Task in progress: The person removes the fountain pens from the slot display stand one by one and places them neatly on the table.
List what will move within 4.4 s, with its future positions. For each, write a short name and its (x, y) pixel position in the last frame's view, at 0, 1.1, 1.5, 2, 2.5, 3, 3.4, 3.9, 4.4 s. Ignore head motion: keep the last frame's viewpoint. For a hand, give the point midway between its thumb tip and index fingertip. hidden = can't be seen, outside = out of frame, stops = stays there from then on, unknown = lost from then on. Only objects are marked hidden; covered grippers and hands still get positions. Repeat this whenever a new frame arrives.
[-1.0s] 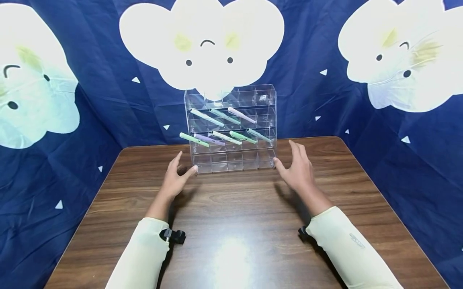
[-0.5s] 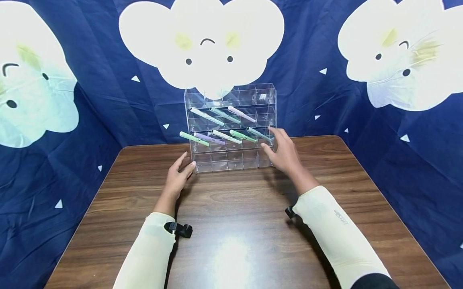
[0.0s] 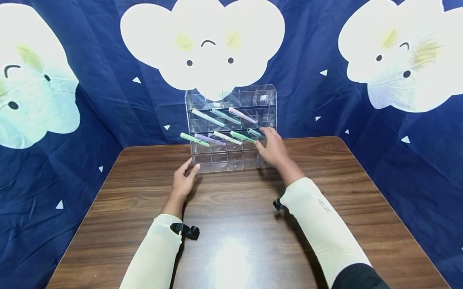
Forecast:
pale teal fountain pen: (259, 135) (259, 134) (260, 134) (261, 126) (257, 133) (250, 149) (242, 161) (233, 173) (226, 187)
right hand: (252, 134) (251, 133) (252, 132) (252, 126) (248, 132) (240, 138) (232, 145) (224, 161) (215, 174)

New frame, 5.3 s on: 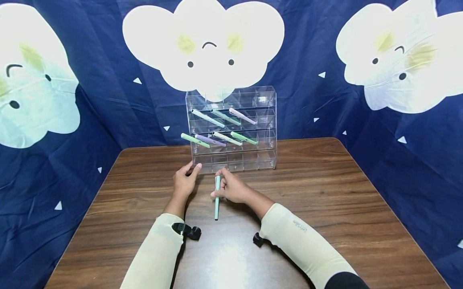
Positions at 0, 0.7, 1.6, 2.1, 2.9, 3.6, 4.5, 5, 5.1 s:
right hand: (207, 185) (203, 189) (203, 189) (206, 186) (225, 168) (236, 145) (235, 138) stops

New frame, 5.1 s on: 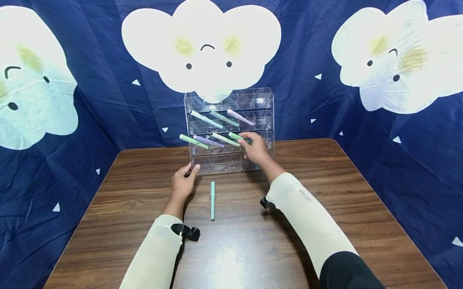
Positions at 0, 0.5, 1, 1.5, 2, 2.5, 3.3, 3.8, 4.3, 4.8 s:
green fountain pen: (242, 139) (244, 135) (245, 131) (242, 127) (241, 137) (239, 154) (233, 174) (226, 182) (223, 191) (222, 196)
right hand: (232, 138) (234, 133) (235, 128) (232, 125) (231, 137) (228, 150) (222, 160) (216, 169) (213, 180) (212, 184)

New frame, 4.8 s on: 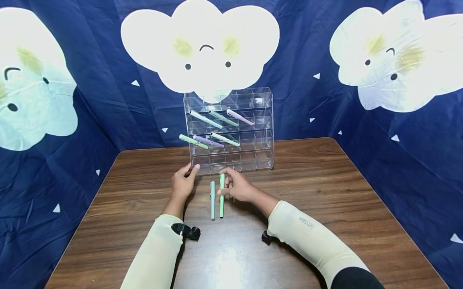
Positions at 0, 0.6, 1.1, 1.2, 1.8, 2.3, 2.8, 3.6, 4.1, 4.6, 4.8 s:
right hand: (212, 184) (212, 184) (210, 187) (209, 188) (209, 189) (209, 188) (213, 182) (214, 165) (216, 146) (218, 139) (217, 139)

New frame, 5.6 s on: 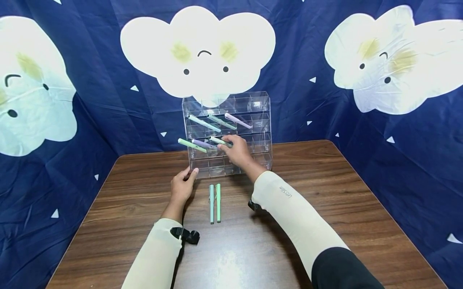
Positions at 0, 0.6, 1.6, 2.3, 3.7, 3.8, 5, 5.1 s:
white and mint fountain pen: (224, 143) (223, 142) (224, 132) (225, 141) (227, 175) (227, 177) (227, 194) (227, 195)
right hand: (213, 142) (213, 142) (214, 132) (216, 140) (217, 162) (217, 164) (217, 183) (217, 183)

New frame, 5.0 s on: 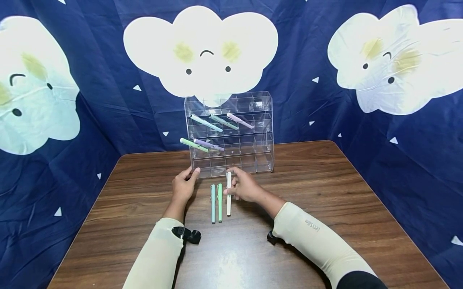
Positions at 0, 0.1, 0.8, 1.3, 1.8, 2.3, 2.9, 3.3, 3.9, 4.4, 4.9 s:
right hand: (219, 182) (219, 183) (217, 186) (217, 189) (217, 190) (216, 190) (216, 190) (217, 188) (215, 181) (210, 171) (205, 155)

